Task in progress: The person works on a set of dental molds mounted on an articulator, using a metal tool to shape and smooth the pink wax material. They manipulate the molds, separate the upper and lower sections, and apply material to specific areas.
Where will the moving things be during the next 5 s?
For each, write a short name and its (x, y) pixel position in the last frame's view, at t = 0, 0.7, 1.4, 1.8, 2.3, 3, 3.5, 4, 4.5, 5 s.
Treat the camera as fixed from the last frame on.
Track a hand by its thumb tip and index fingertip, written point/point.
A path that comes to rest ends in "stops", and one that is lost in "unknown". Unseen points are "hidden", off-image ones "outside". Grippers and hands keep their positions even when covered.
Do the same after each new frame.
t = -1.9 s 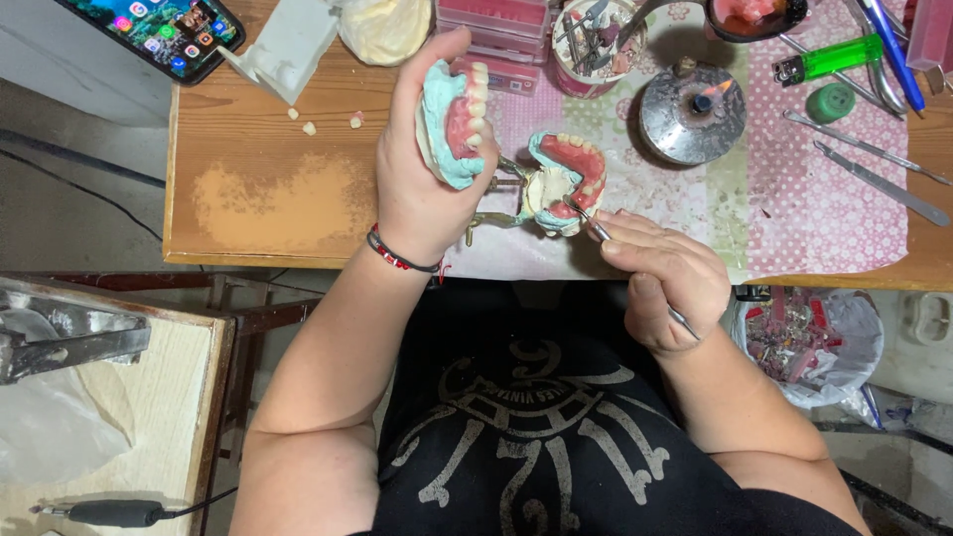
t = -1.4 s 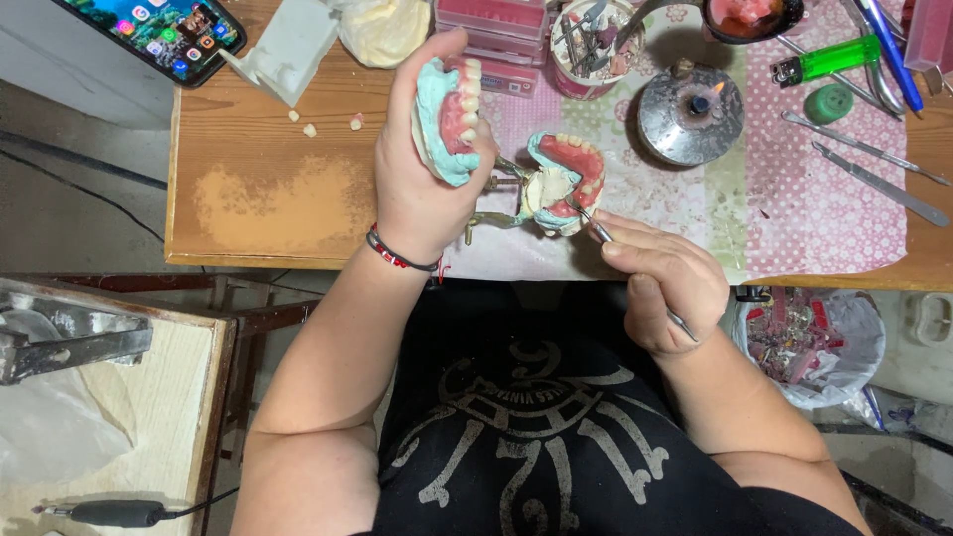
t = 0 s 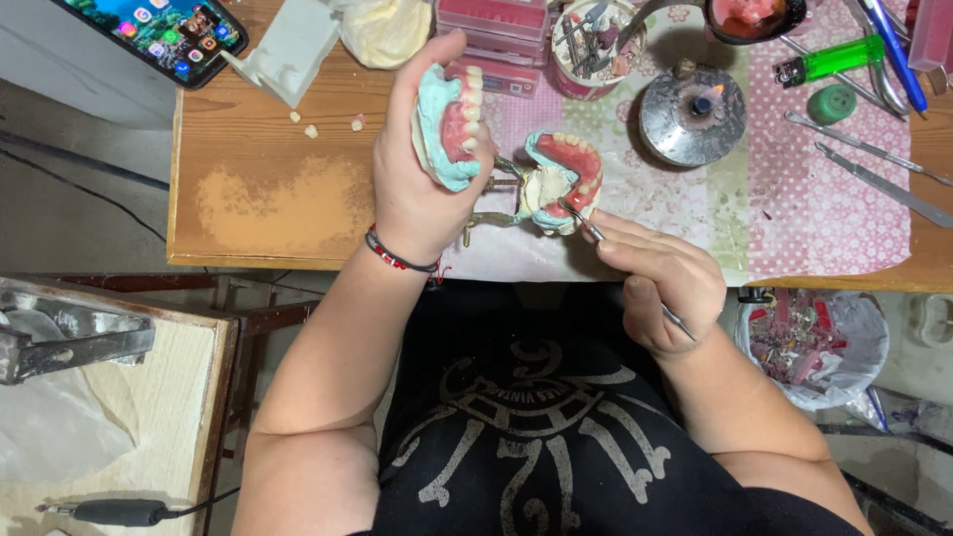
dental articulator with upper and lower wax denture molds: (500, 165) (500, 164) (496, 162) (499, 165) (497, 161) (506, 165) (514, 148) stops
metal wax spatula: (624, 262) (624, 260) (623, 264) (623, 267) (627, 264) (758, 210) (872, 98) (871, 114) (632, 276) (621, 272)
left hand: (473, 136)/(452, 46) (472, 130)/(452, 44) (471, 131)/(447, 43) (472, 140)/(451, 47) (470, 133)/(448, 42) (486, 139)/(466, 40) (494, 135)/(491, 26) (500, 126)/(486, 17) (508, 125)/(494, 35) (505, 125)/(492, 30)
right hand: (642, 275)/(604, 255) (631, 269)/(602, 248) (628, 277)/(604, 246) (637, 279)/(602, 254) (635, 270)/(607, 247) (760, 215)/(738, 178) (856, 74)/(839, 63) (859, 110)/(853, 85) (623, 277)/(608, 254) (614, 274)/(598, 256)

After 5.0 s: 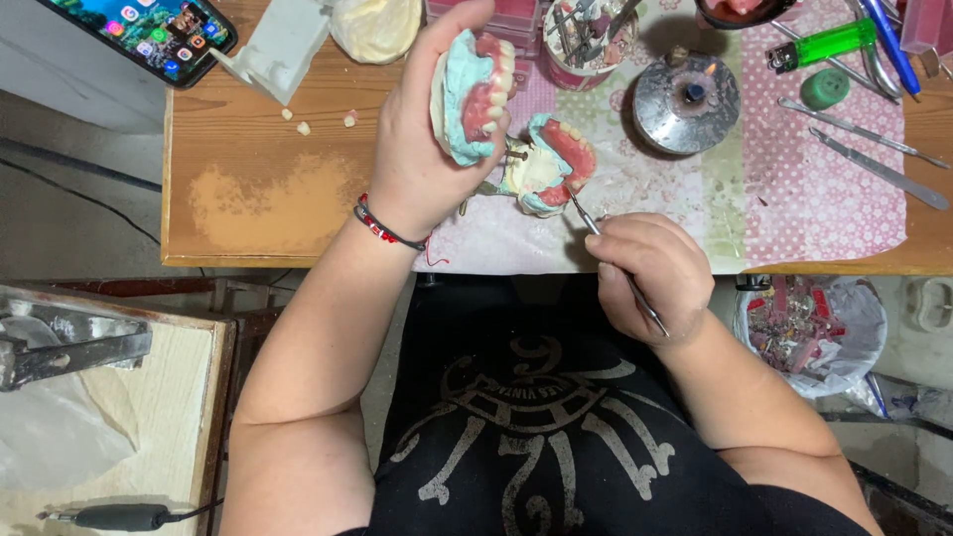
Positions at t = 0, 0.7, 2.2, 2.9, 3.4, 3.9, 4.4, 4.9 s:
metal wax spatula: (616, 261) (644, 249) (737, 163) (736, 165) (735, 164) (734, 165) (726, 171) (589, 243)
left hand: (496, 114)/(480, 16) (496, 114)/(466, 11) (487, 135)/(474, 22) (484, 141)/(477, 24) (481, 135)/(477, 26) (485, 132)/(479, 25) (506, 124)/(478, 25) (515, 117)/(480, 17)
right hand: (610, 263)/(593, 245) (654, 263)/(624, 237) (740, 168)/(728, 140) (742, 169)/(727, 148) (738, 168)/(727, 147) (738, 168)/(726, 148) (720, 181)/(717, 160) (588, 274)/(576, 239)

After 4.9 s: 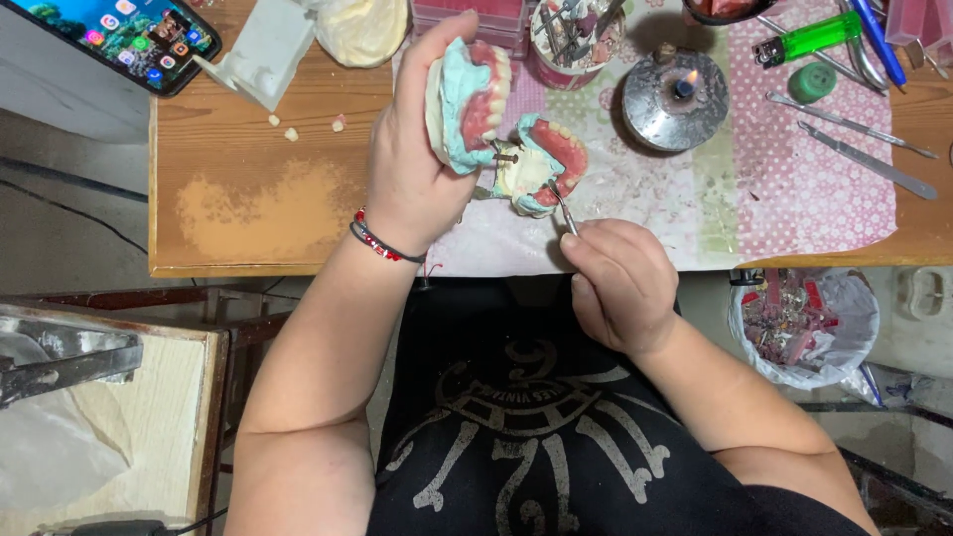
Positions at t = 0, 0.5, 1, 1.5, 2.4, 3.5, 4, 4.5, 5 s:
right hand: (582, 279)/(569, 244) (591, 274)/(575, 246) (591, 265)/(576, 244) (592, 258)/(578, 240) (594, 270)/(576, 251) stops

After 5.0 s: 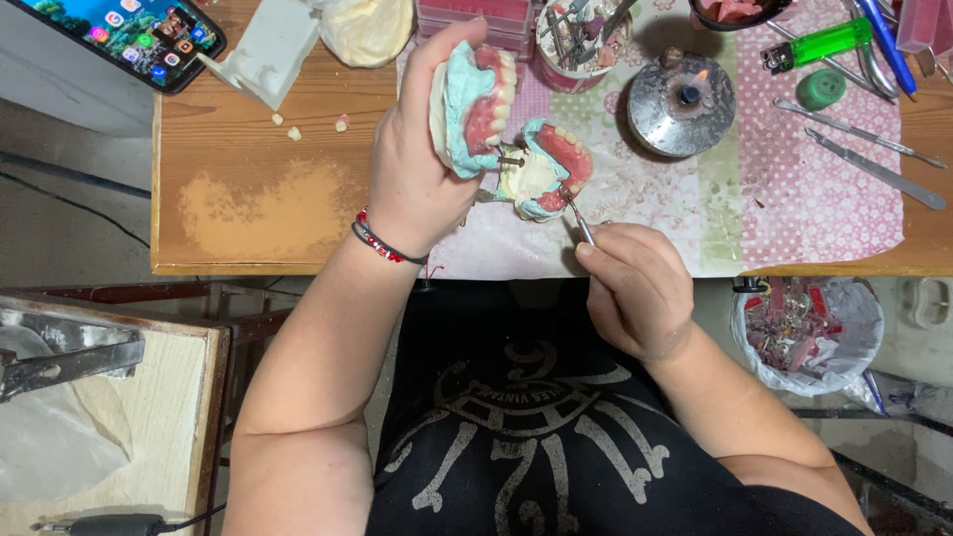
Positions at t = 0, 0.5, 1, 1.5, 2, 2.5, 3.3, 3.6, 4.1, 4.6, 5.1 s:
metal wax spatula: (597, 255) (658, 224) (856, 81) (875, 81) (771, 155) stops
small ivory artificial tooth: (295, 132) (295, 132) (295, 132) (295, 132) (295, 132) (295, 132) (380, 276) (462, 347) (486, 438) (436, 418) hidden
left hand: (514, 133)/(475, 33) (500, 141)/(469, 26) (500, 118)/(471, 46) (498, 124)/(462, 31) (479, 161)/(425, 26) (240, 146)/(221, 130) (384, 272)/(390, 257) (454, 345)/(460, 319) (484, 447)/(475, 430) (436, 416)/(431, 411) (517, 353)/(509, 344)
right hand: (600, 276)/(584, 253) (661, 257)/(648, 226) (839, 71)/(840, 53) (873, 76)/(864, 61) (783, 168)/(784, 155) (679, 186)/(710, 219) (456, 321)/(443, 316) (475, 348)/(463, 342) (495, 424)/(487, 422) (441, 407)/(430, 405) (511, 361)/(502, 359)

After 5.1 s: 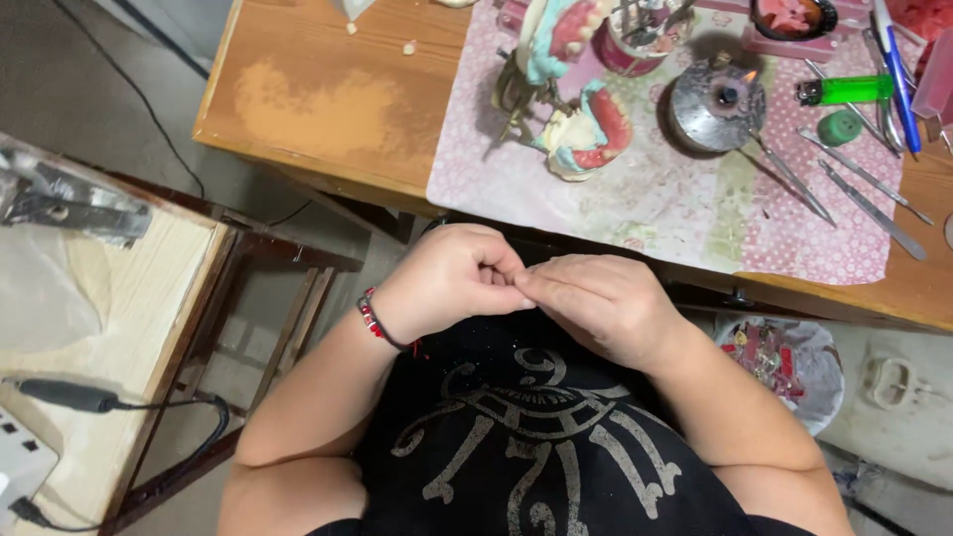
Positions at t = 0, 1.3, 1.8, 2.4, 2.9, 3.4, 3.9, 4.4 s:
left hand: (524, 297)/(518, 288) (532, 201)/(523, 194) (555, 194)/(555, 164) (563, 190)/(575, 137) (567, 192)/(574, 135) (590, 169)/(587, 147) stops
right hand: (524, 290)/(516, 286) (590, 161)/(593, 144) (588, 169)/(591, 143) (587, 166)/(585, 147) (590, 175)/(592, 133) (605, 161)/(603, 142) stops

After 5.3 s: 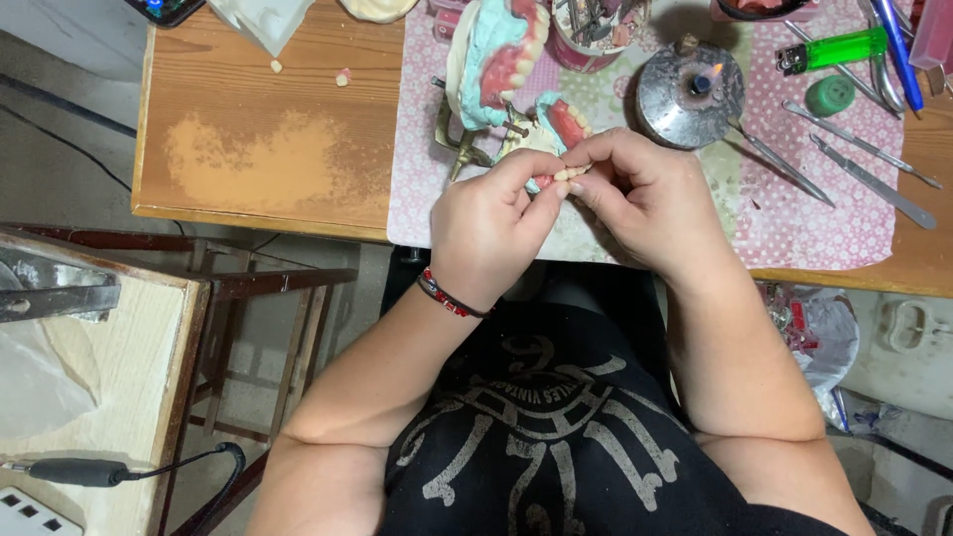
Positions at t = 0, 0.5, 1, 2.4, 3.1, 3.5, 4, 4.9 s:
dental articulator with upper and lower wax denture molds: (508, 118) (508, 118) (508, 118) (517, 115) (583, 184) (590, 196) (593, 198) (583, 191)
left hand: (555, 185)/(558, 175) (551, 185)/(558, 175) (554, 197)/(551, 169) (526, 73)/outside (528, 136)/(587, 95) (546, 125)/(581, 118) (537, 127)/(567, 131) (546, 103)/(582, 103)
right hand: (565, 179)/(564, 163) (562, 178)/(560, 162) (568, 182)/(566, 166) (668, 187)/(692, 162) (584, 287)/(639, 96) (588, 290)/(627, 116) (591, 293)/(618, 118) (582, 281)/(638, 101)

